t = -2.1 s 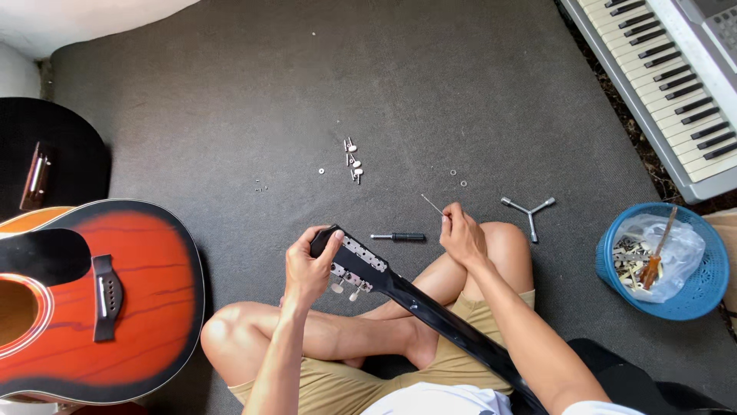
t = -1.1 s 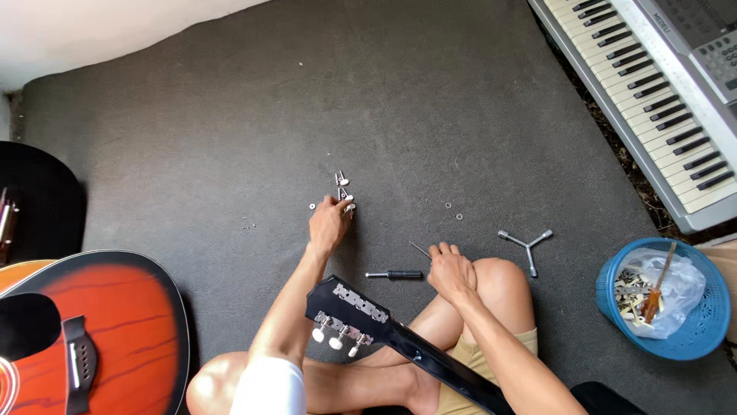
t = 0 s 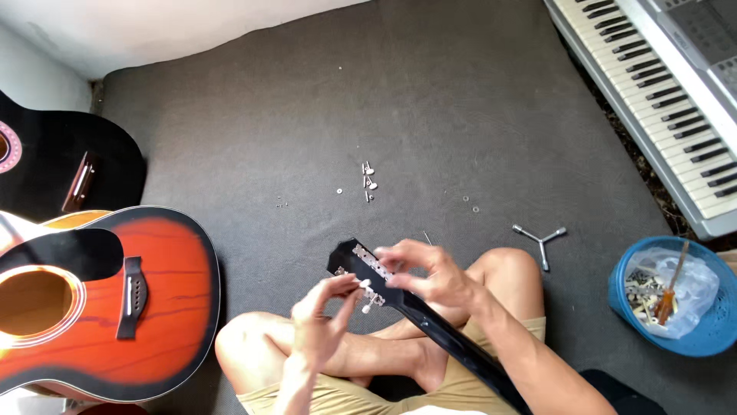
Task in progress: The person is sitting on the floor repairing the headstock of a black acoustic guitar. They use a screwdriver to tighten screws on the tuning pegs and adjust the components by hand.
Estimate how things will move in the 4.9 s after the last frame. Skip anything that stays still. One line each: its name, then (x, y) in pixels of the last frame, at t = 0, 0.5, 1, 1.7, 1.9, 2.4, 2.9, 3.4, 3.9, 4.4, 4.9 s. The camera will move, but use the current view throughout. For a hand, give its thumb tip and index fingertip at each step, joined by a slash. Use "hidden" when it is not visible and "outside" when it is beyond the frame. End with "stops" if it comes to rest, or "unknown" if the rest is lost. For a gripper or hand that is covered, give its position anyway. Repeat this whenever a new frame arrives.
black acoustic guitar with bare headstock tuners: (457, 344) (457, 345) (455, 344) (444, 340) (437, 335) (442, 335) stops
tuning peg with white knob: (364, 285) (365, 263) (362, 257) (366, 241) (364, 238) (364, 236) (373, 246) stops
metal tuner post: (366, 197) (366, 197) (366, 197) (366, 197) (366, 195) (363, 217) (372, 248) (366, 250) hidden hidden hidden
left hand: (360, 294)/(353, 278) (362, 274)/(343, 241) (358, 264)/(353, 251) (358, 256)/(345, 242) (358, 256)/(343, 241) (357, 253)/(342, 241) (362, 262)/(341, 243) (366, 261)/(329, 239) (365, 262)/(339, 241) stops
right hand: (388, 282)/(376, 252) (372, 256)/(366, 258) (368, 248)/(364, 251) (383, 201)/(374, 198) (364, 195)/(371, 193) (363, 219)/(360, 218) (381, 250)/(382, 244) (372, 251)/(369, 244) (363, 257)/(362, 251) (367, 253)/(364, 243) (380, 253)/(369, 246)

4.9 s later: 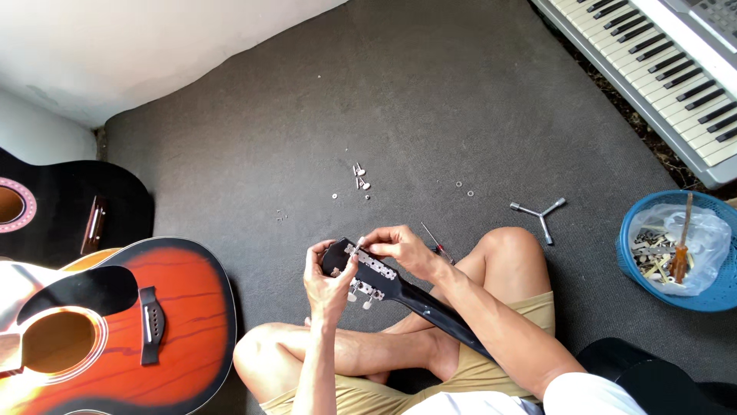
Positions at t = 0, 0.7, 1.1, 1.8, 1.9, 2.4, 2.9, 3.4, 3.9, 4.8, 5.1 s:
black acoustic guitar with bare headstock tuners: (454, 325) (453, 325) (438, 311) (441, 319) (443, 323) (444, 326) (422, 324) (428, 331) (429, 334) (450, 339) (458, 340)
small tuner gear: (367, 197) (367, 197) (367, 197) (407, 223) (411, 222) (370, 249) (358, 254) hidden hidden hidden hidden
right hand: (368, 249)/(358, 244) (372, 246)/(361, 241) (371, 197)/(370, 194) (403, 222)/(408, 219) (407, 221)/(412, 218) (367, 252)/(368, 245) (357, 256)/(360, 251) (350, 258)/(354, 249) (350, 257)/(357, 250) (385, 240)/(384, 232) (455, 234)/(451, 229)

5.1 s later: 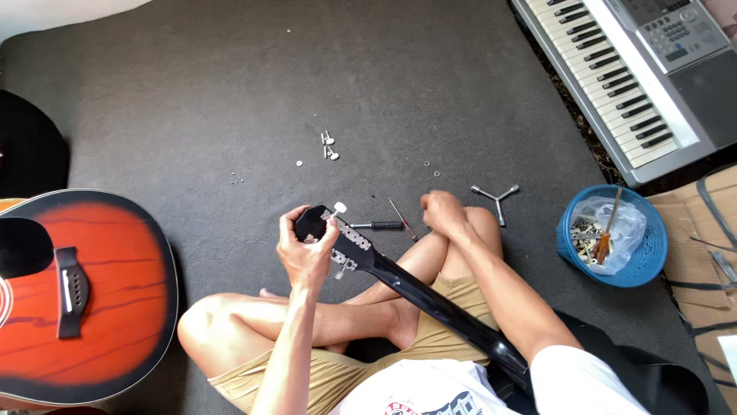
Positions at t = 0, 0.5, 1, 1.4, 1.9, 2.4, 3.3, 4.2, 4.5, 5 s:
black acoustic guitar with bare headstock tuners: (440, 308) (442, 307) (438, 304) (427, 302) (413, 290) (422, 286) stops
right hand: (425, 212)/(422, 206) (423, 225)/(426, 224) (378, 222)/(372, 216) (356, 225)/(357, 218) (340, 223)/(341, 224) stops

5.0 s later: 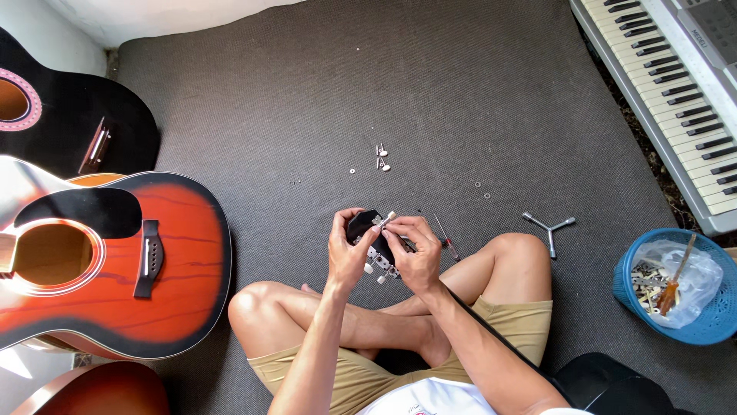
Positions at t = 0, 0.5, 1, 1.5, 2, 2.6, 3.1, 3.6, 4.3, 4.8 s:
black acoustic guitar with bare headstock tuners: (459, 303) (461, 303) (460, 303) (461, 303) (460, 303) (462, 303) (469, 307) (475, 314) (483, 318) (481, 317)
right hand: (385, 230)/(386, 227) (386, 229)/(385, 226) (384, 229)/(384, 227) (384, 229)/(385, 227) (385, 229)/(384, 227) (386, 230)/(386, 227) (385, 231)/(386, 227) (400, 231)/(401, 227) (397, 235)/(400, 233) (389, 233)/(389, 230)

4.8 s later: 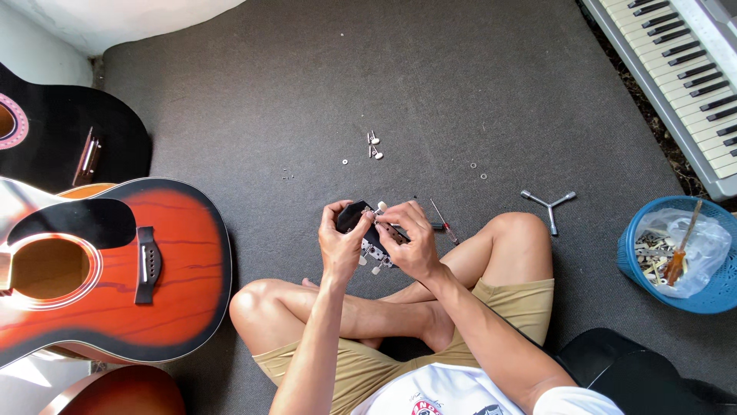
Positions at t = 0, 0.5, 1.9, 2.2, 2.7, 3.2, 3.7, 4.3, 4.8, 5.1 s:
black acoustic guitar with bare headstock tuners: (478, 302) (477, 302) (455, 298) (452, 297) (442, 296) (434, 295) (439, 296) stops
right hand: (378, 224)/(377, 221) (376, 220)/(374, 218) (416, 195)/(418, 197) (395, 207)/(392, 205) (376, 224)/(375, 217) (375, 222)/(383, 215) (372, 220)/(381, 204) (372, 221)/(381, 204) (373, 222)/(380, 200) (373, 223)/(377, 198)

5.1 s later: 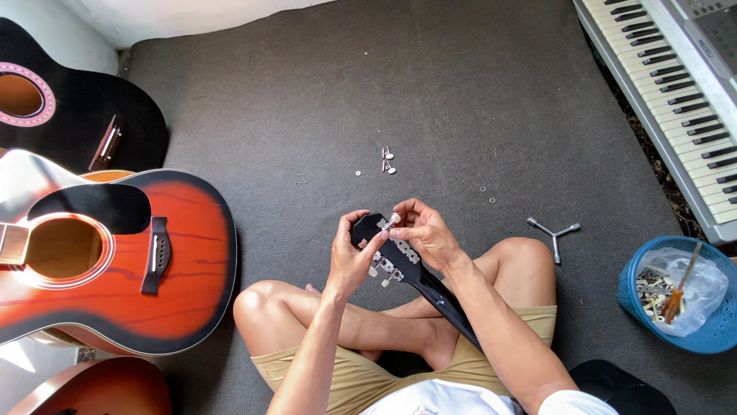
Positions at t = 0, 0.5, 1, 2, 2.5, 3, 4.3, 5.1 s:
black acoustic guitar with bare headstock tuners: (454, 314) (453, 313) (454, 313) (454, 314) (454, 314) (469, 323) (464, 324) (467, 329)
black-handled screwdriver: (421, 239) (421, 239) (421, 239) (421, 239) (421, 239) (428, 241) (423, 241) (405, 244)
right hand: (389, 233)/(395, 210) (392, 232)/(396, 208) (390, 233)/(396, 208) (390, 232)/(395, 207) (415, 210)/(415, 200) (439, 252)/(445, 238) (437, 246)/(433, 238) (426, 252)/(412, 253)

